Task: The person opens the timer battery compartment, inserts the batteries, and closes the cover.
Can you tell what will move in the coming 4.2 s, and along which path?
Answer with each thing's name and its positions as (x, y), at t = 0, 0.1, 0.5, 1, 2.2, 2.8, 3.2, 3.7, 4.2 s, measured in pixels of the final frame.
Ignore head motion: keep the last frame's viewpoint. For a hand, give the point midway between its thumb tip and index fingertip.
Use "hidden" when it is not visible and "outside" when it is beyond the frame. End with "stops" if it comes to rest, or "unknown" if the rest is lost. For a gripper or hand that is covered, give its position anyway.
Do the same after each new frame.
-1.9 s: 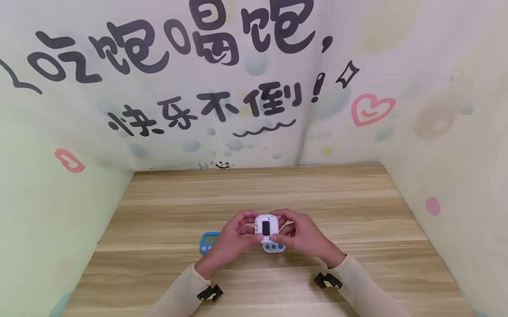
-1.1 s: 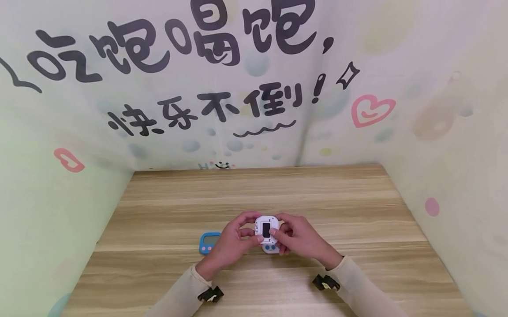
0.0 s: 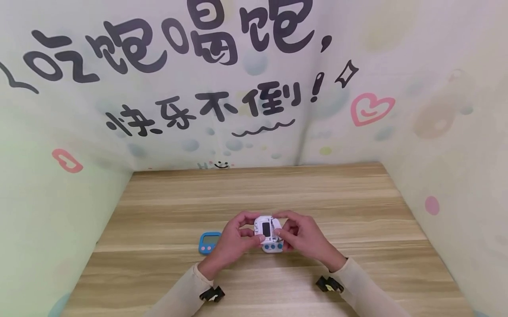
white battery cover: (276, 227) (278, 228) (288, 238) (295, 261) (298, 270) stops
right hand: (272, 225) (274, 226) (285, 233) (292, 256) (300, 239) (302, 236) (301, 238) (302, 238) (298, 232)

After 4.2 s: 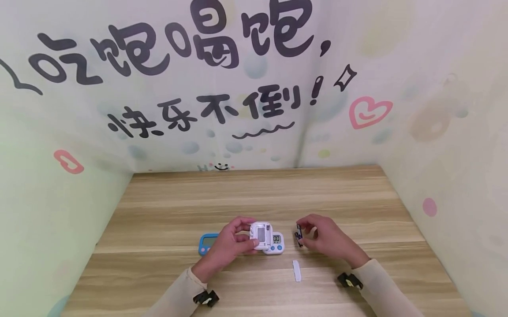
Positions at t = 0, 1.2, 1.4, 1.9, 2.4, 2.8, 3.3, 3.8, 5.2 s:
black battery: (299, 232) (277, 236) (276, 236) (274, 234) (275, 234) (274, 236) (274, 237) (267, 233) (262, 235)
right hand: (297, 233) (274, 239) (274, 239) (273, 233) (271, 235) (271, 238) (271, 238) (279, 237) (293, 272)

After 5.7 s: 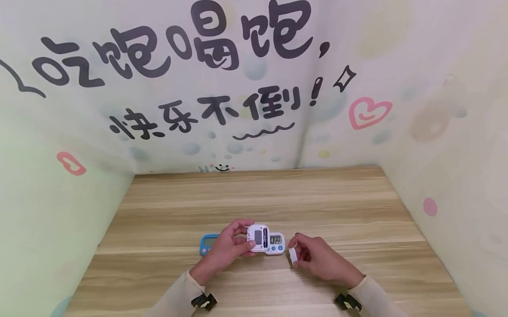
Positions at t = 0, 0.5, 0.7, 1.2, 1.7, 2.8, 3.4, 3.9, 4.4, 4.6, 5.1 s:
white digital timer: (258, 238) (262, 240) (265, 241) (266, 242) (265, 242) (263, 232) (265, 230) (260, 233) (252, 239) (249, 241) (246, 245)
white battery cover: (293, 255) (286, 243) (281, 241) (277, 241) (273, 241) hidden hidden hidden hidden hidden hidden
left hand: (254, 233) (258, 235) (261, 236) (262, 237) (261, 237) (258, 230) (256, 229) (254, 233) (249, 238) (247, 240) (244, 246)
right hand: (290, 257) (285, 241) (281, 238) (275, 237) (271, 237) (269, 239) (269, 236) (261, 236) (252, 239) (249, 241) (246, 247)

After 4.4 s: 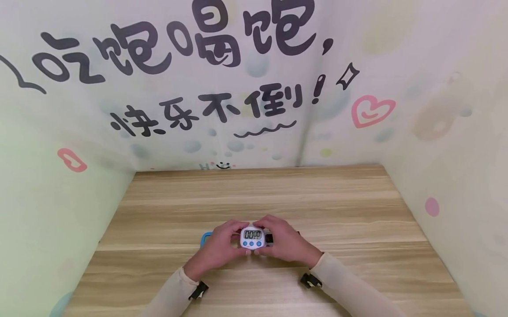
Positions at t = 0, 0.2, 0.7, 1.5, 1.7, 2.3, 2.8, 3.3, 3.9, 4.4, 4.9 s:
white digital timer: (252, 238) (249, 240) (247, 244) (245, 244) (248, 247) stops
blue digital timer: (206, 239) (206, 239) (206, 239) (206, 239) (206, 239) (212, 245) (213, 244) (222, 237) (248, 236) (262, 236) (262, 231)
left hand: (250, 237) (247, 239) (245, 244) (231, 239) (223, 240) (207, 244) (209, 243) (217, 236) (241, 233) (254, 232) (254, 226)
right hand: (253, 238) (250, 240) (247, 246) (236, 237) (228, 236) (218, 242) (218, 242) (226, 235) (249, 233) (265, 232) (266, 228)

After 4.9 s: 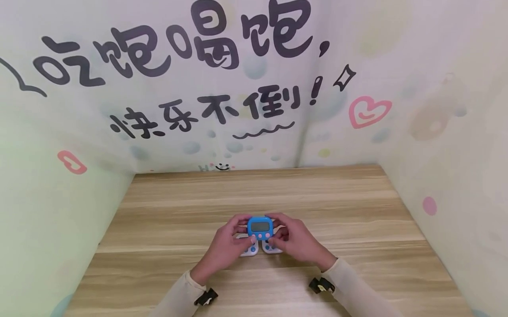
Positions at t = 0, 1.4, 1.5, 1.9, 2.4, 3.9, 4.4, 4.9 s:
blue digital timer: (260, 228) (263, 228) (262, 228) (261, 228) (261, 233) (263, 239) stops

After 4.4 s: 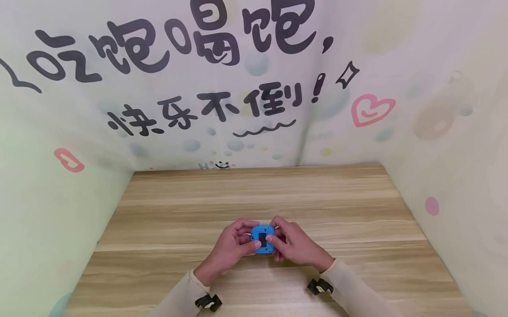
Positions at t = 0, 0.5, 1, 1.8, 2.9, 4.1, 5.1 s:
blue battery cover: (271, 239) (272, 237) (271, 237) (281, 259) (284, 276) stops
right hand: (267, 237) (266, 234) (267, 234) (278, 257) (280, 269) (295, 238) (289, 234)

